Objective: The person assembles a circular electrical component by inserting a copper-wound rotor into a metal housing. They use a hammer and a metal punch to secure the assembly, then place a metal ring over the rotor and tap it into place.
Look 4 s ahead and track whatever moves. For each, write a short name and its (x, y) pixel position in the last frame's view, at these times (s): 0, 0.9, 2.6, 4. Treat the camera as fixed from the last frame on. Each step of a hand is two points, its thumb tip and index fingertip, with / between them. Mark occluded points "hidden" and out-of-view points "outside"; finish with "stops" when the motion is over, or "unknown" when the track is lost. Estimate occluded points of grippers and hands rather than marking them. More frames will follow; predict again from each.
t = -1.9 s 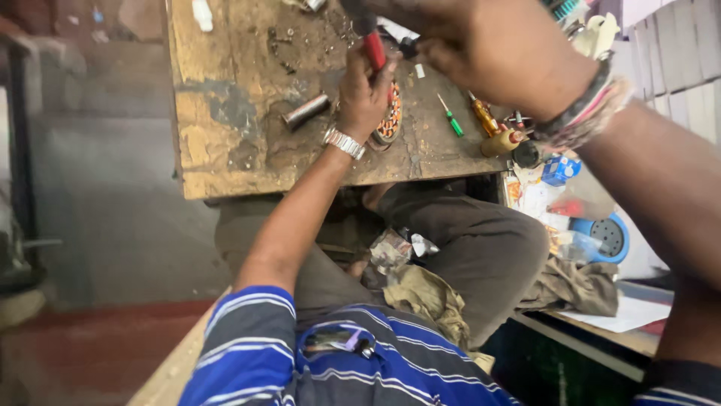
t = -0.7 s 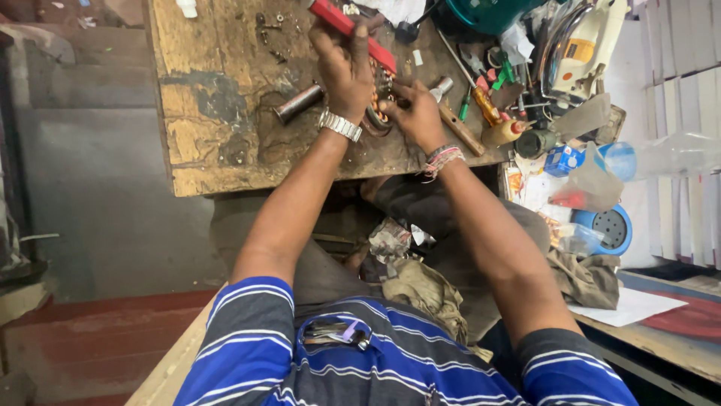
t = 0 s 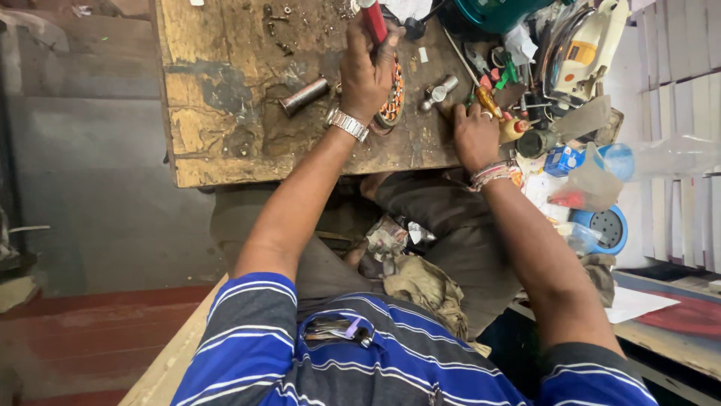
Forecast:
ball-peen hammer with wooden handle: (451, 114) outside hidden (457, 140)
left hand: (393, 36)/(373, 10) (398, 45)/(378, 20) (398, 46)/(378, 22) (380, 39)/(360, 23)
right hand: (463, 123)/(463, 114) (533, 47)/outside unknown

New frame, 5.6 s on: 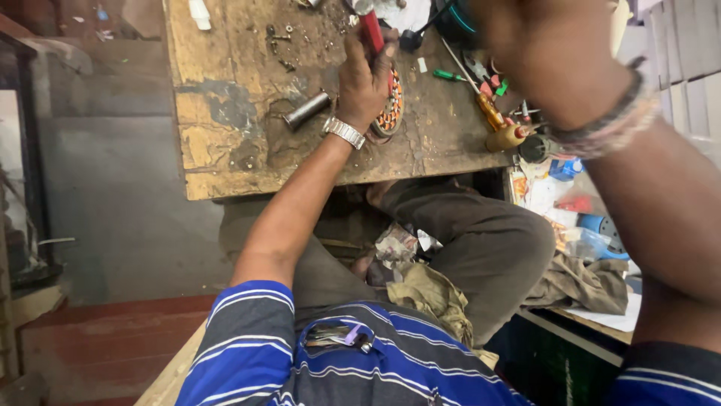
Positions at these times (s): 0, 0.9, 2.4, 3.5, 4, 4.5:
ball-peen hammer with wooden handle: hidden hidden (438, 132) hidden hidden (556, 32)
left hand: (388, 48)/(369, 25) (373, 43)/(351, 27) (382, 44)/(367, 28) (392, 44)/(374, 25) (389, 35)/(370, 15) (398, 44)/(378, 25)

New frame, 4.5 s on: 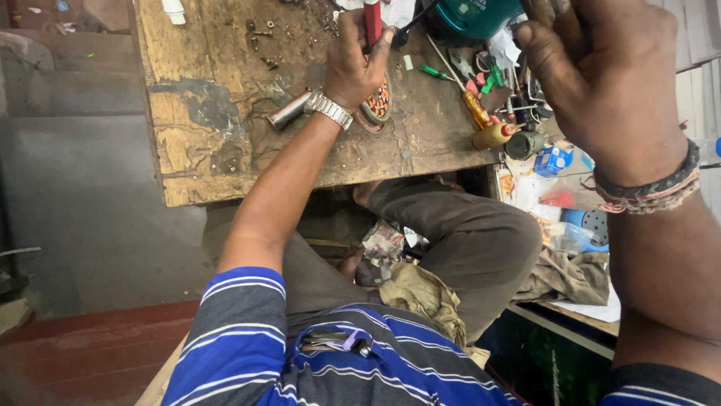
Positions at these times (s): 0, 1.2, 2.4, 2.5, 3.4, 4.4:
red-handled metal punch: (373, 25) (355, 24) (373, 22) (377, 20) (367, 13) (374, 19)
ball-peen hammer with wooden handle: (554, 18) (434, 127) (434, 130) (436, 128) hidden hidden
left hand: (390, 34)/(371, 13) (368, 20)/(347, 0) (389, 27)/(371, 7) (390, 26)/(372, 2) (386, 22)/(370, 4) (389, 24)/outside
right hand: (542, 47)/(567, 43) (445, 152)/(429, 121) (433, 151)/(448, 132) (439, 144)/(452, 127) unknown

